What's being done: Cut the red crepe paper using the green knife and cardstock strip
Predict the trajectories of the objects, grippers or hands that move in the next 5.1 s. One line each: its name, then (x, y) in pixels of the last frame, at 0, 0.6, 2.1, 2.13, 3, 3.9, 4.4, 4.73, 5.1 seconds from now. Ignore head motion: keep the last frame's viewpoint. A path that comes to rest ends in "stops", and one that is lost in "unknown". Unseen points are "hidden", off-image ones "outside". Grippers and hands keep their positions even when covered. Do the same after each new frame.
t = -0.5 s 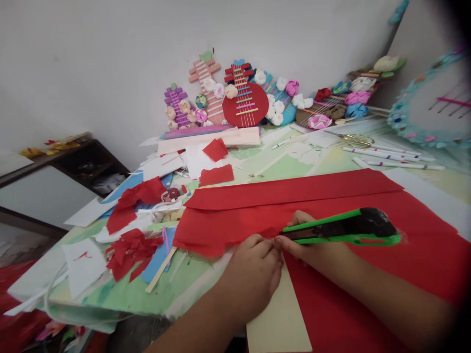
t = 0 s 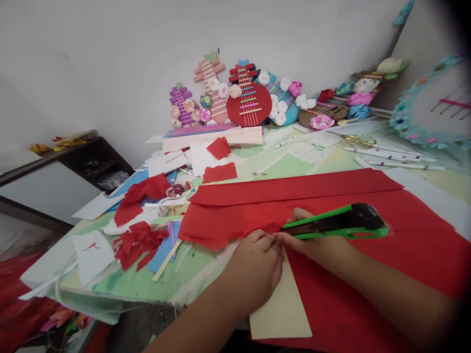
green and black utility knife: (337, 223) (344, 220) (342, 216) (342, 216) (337, 219) (345, 219) (340, 217) (338, 218) (345, 217)

